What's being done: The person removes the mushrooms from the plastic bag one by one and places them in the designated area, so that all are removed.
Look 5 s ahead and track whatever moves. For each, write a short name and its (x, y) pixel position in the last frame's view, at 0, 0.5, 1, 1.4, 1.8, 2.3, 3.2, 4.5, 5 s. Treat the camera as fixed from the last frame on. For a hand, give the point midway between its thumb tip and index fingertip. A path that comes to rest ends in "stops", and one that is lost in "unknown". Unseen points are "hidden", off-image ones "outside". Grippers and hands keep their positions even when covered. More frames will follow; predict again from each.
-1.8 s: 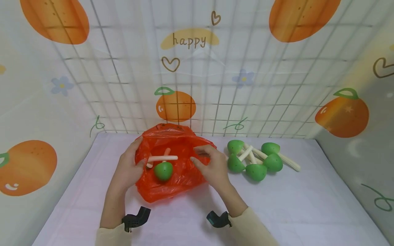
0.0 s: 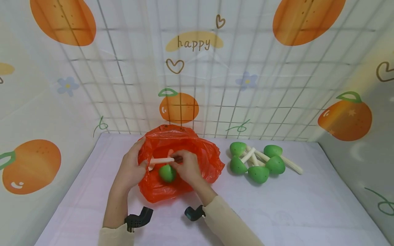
green-capped toy mushroom: (158, 161) (160, 158) (166, 153) (172, 152) (183, 148) (214, 139) (258, 132) (303, 141) (298, 147)
right hand: (183, 157) (185, 152) (191, 148) (198, 147) (213, 145) (245, 138) (291, 135) (324, 149) (318, 154)

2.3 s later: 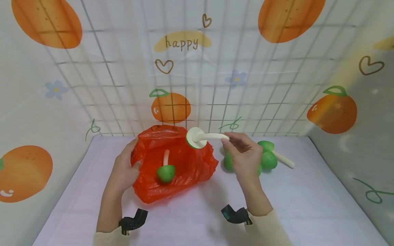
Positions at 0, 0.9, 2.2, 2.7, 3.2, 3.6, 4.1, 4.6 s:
green-capped toy mushroom: (203, 137) (245, 128) (290, 135) (287, 142) (285, 145) (284, 148) (282, 151) (282, 152)
right hand: (235, 135) (280, 131) (313, 142) (308, 148) (305, 151) (299, 156) (296, 162) (295, 161)

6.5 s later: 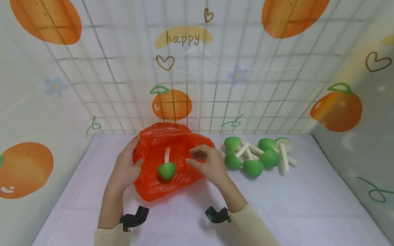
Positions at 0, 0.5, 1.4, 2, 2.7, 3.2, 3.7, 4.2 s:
green-capped toy mushroom: (167, 167) (167, 167) (166, 169) (166, 169) (171, 160) (199, 150) (231, 147) (259, 154)
right hand: (201, 155) (184, 161) (181, 169) (179, 172) (186, 167) (212, 158) (242, 156) (269, 162)

